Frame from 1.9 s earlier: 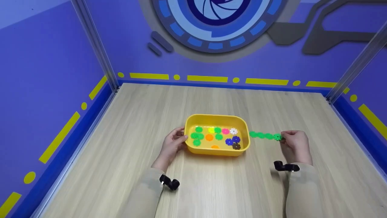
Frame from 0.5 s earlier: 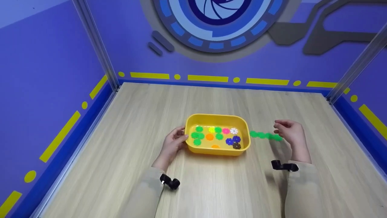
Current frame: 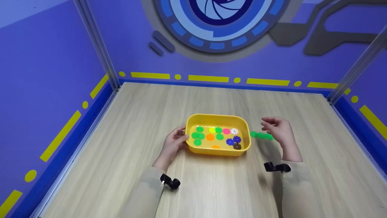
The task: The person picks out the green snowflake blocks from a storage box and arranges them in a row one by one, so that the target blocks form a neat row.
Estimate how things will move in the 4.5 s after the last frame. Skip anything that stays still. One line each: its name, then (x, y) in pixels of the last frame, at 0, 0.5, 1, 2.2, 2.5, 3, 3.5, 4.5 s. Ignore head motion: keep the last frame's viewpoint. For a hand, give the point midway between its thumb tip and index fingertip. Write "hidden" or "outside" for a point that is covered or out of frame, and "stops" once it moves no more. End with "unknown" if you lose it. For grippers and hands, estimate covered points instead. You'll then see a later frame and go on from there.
green snowflake block: (220, 137) (220, 137) (220, 137) (219, 138) (220, 140) (226, 134) (234, 131) (256, 124)
right hand: (264, 122) (247, 125) (226, 133) (222, 141) (222, 141) (229, 135) (237, 132) (260, 124)

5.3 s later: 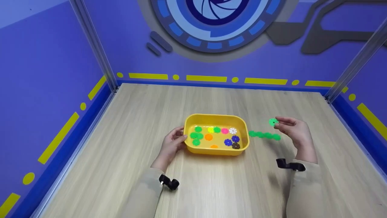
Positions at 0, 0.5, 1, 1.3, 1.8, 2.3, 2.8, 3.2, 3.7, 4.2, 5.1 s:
green snowflake block: (273, 122) (282, 126) (286, 130) (285, 135) (285, 137) stops
right hand: (278, 123) (284, 126) (287, 131) (289, 135) (290, 137) (290, 136) (292, 135) (293, 133) (288, 128) (276, 123) (246, 119)

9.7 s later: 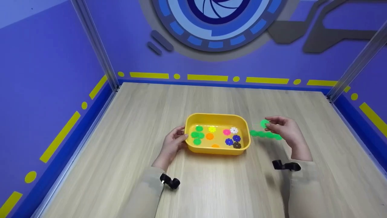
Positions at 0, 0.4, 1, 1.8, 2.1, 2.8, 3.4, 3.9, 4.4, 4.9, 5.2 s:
green snowflake block: (264, 124) (275, 124) (289, 127) (295, 135) (295, 137) stops
right hand: (268, 123) (279, 123) (291, 127) (299, 136) (301, 138) (302, 137) (300, 132) (289, 125) (278, 121) (267, 120) (260, 121)

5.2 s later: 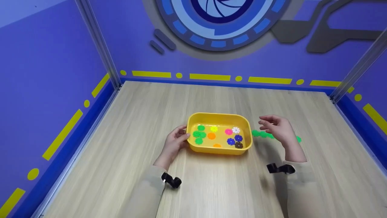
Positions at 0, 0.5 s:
right hand: (262, 121) (242, 126)

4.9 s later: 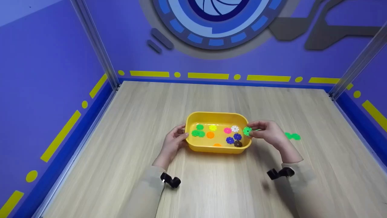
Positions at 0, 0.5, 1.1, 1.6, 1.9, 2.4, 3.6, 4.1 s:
green snowflake block: (247, 131) (258, 130) (275, 129) (291, 130) (298, 131) (306, 135) (304, 138) (304, 138)
right hand: (250, 131) (261, 130) (278, 129) (293, 130) (300, 132) (308, 135) (311, 133) (302, 127)

